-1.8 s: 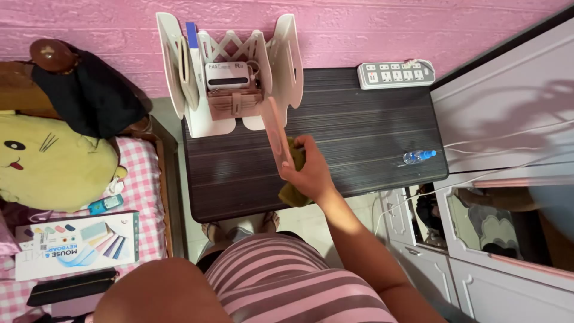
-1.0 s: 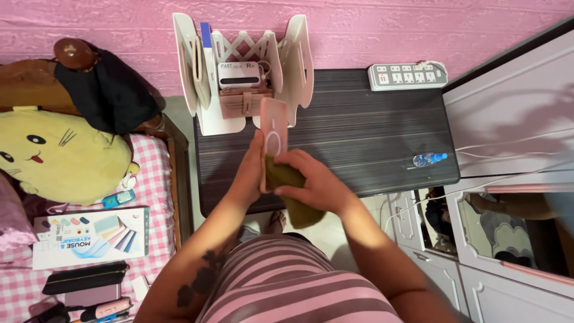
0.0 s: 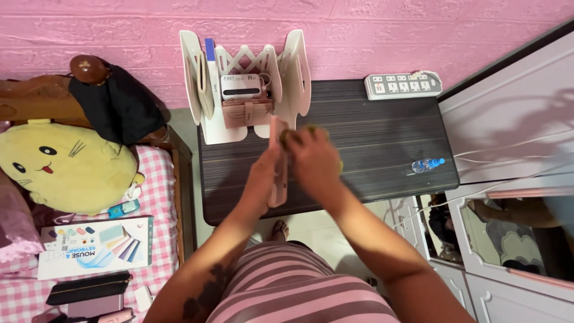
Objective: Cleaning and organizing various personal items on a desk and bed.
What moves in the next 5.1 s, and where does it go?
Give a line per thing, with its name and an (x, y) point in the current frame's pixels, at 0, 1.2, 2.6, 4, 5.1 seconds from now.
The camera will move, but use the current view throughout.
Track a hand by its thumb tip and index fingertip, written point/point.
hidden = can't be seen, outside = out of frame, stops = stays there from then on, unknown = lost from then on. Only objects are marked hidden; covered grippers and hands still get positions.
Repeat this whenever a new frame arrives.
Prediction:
pink phone case: (278, 161) (272, 154) (263, 148) (282, 191) (261, 176)
olive green cloth: (300, 144) (286, 187) (315, 178) (303, 186) (299, 182)
left hand: (273, 147)/(286, 145) (259, 145)/(279, 148) (267, 176)/(269, 152) (289, 208)/(292, 201) (236, 150)/(245, 142)
right hand: (296, 155)/(287, 139) (285, 180)/(279, 159) (308, 174)/(311, 154) (294, 191)/(291, 164) (298, 179)/(296, 160)

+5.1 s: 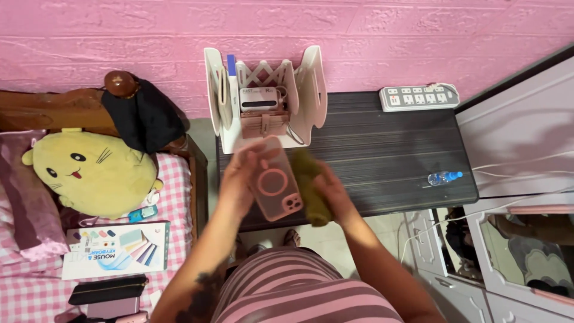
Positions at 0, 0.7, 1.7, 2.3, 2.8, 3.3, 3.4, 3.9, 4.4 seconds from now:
pink phone case: (273, 179) (259, 164) (280, 189) (278, 185) (269, 180) (284, 190) (283, 191) (263, 172) (276, 194)
olive green cloth: (310, 187) (277, 209) (285, 177) (298, 173) (269, 199) (287, 166) (294, 168) (318, 205) (342, 202)
left hand: (249, 154)/(258, 147) (252, 142)/(251, 133) (263, 150)/(276, 135) (262, 148)/(279, 140) (255, 145)/(280, 149) (267, 151)/(277, 137) (270, 153)/(277, 140) (246, 153)/(248, 129) (232, 141)/(280, 140)
right hand: (309, 183)/(308, 164) (284, 211)/(271, 188) (283, 163)/(275, 144) (299, 163)/(288, 147) (283, 212)/(261, 209) (294, 169)/(285, 151) (296, 166)/(288, 151) (306, 201)/(296, 191) (328, 193)/(315, 186)

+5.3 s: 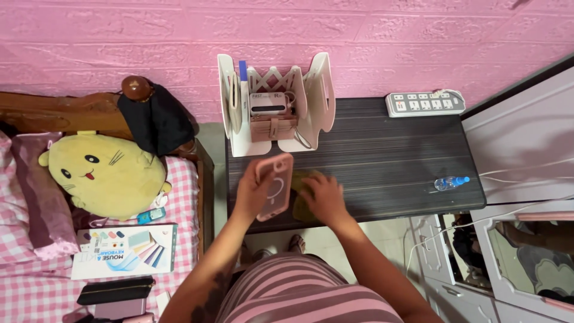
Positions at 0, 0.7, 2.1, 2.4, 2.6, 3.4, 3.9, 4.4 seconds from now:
pink phone case: (274, 187) (305, 167) (317, 82) (318, 83) (321, 82) (315, 83) (298, 122) (270, 184)
olive green cloth: (305, 195) (319, 209) stops
left hand: (274, 176)/(272, 163) (301, 159)/(301, 148) (315, 105)/(311, 97) (312, 110)/(306, 99) (308, 113)/(302, 102) (297, 124)/(292, 114) (284, 160)/(276, 148) (204, 261)/(194, 249)
right hand: (305, 189)/(306, 176) (321, 177)/(322, 168) (325, 102)/(319, 99) (326, 100)/(318, 97) (326, 101)/(322, 96) (316, 103)/(320, 94) (311, 121)/(323, 98) (215, 231)/(209, 202)

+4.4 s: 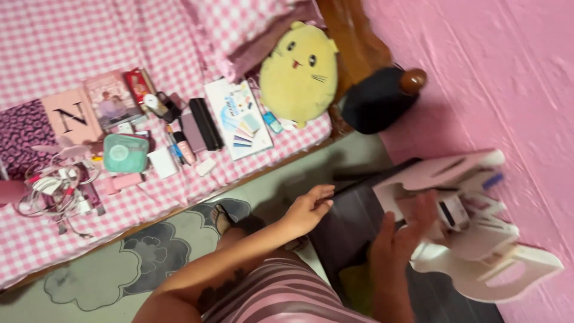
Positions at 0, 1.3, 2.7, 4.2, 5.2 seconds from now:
teal mesh pouch: (126, 153) (126, 153) (123, 192) (97, 157) (97, 157)
small clear bottle with pink cap: (154, 104) (154, 104) (154, 104) (142, 133) (152, 139)
left hand: (330, 203)/(332, 187) (142, 198)/(139, 192) (109, 196)/(114, 203) (132, 169)/(121, 158) (118, 196)/(114, 190)
right hand: (389, 212)/(420, 197) (134, 188)/(131, 175) (115, 186)/(121, 182) (143, 136)/(139, 126) (146, 141)/(141, 127)

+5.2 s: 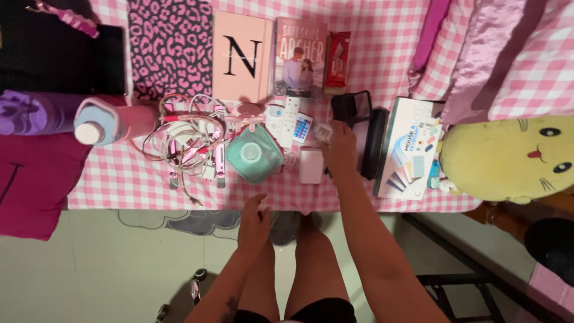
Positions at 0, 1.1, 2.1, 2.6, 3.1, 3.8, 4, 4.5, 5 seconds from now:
small clear bottle with pink cap: (324, 134) (422, 136) (465, 132) stops
mauve rectangular case: (360, 144) (360, 144) (345, 122) (369, 187) outside outside outside outside outside
left hand: (268, 209)/(263, 194) (344, 138)/(342, 113) (319, 164)/(319, 151) (344, 186)/(341, 167) (520, 294)/outside outside outside outside outside
right hand: (324, 142)/(330, 121) (419, 145)/(438, 129) (335, 137)/(360, 124) (371, 199)/(374, 185) outside outside outside outside outside

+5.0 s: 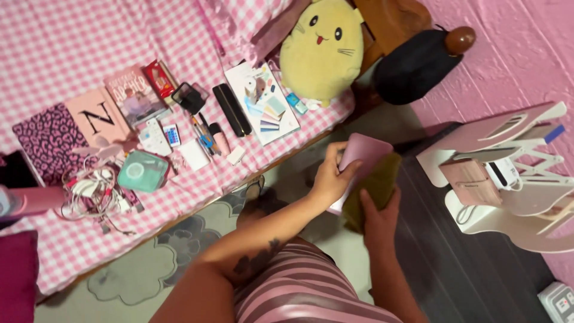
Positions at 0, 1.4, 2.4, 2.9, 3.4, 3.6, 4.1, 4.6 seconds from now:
olive green cloth: (373, 188) (369, 164) (421, 214) (427, 209) (424, 242) (424, 242) hidden hidden
mauve rectangular case: (358, 168) (344, 196) (391, 179) (391, 176) (389, 194) (389, 194) hidden hidden
red snack packet: (161, 80) (161, 80) (161, 80) (161, 80) (161, 80) (161, 80) (161, 80) (176, 96)
left hand: (361, 164)/(350, 146) (351, 159)/(366, 155) (406, 193)/(418, 169) (409, 192)/(418, 165) (363, 176)/(348, 135) (302, 165)/(275, 132) (190, 140)/(150, 121) (164, 138)/(137, 127)
right hand: (368, 192)/(386, 176) (365, 175)/(382, 148) (429, 217)/(447, 211) (418, 213)/(439, 208) (388, 185)/(410, 171) (310, 173)/(325, 152) (186, 120)/(186, 104) (180, 101)/(186, 99)

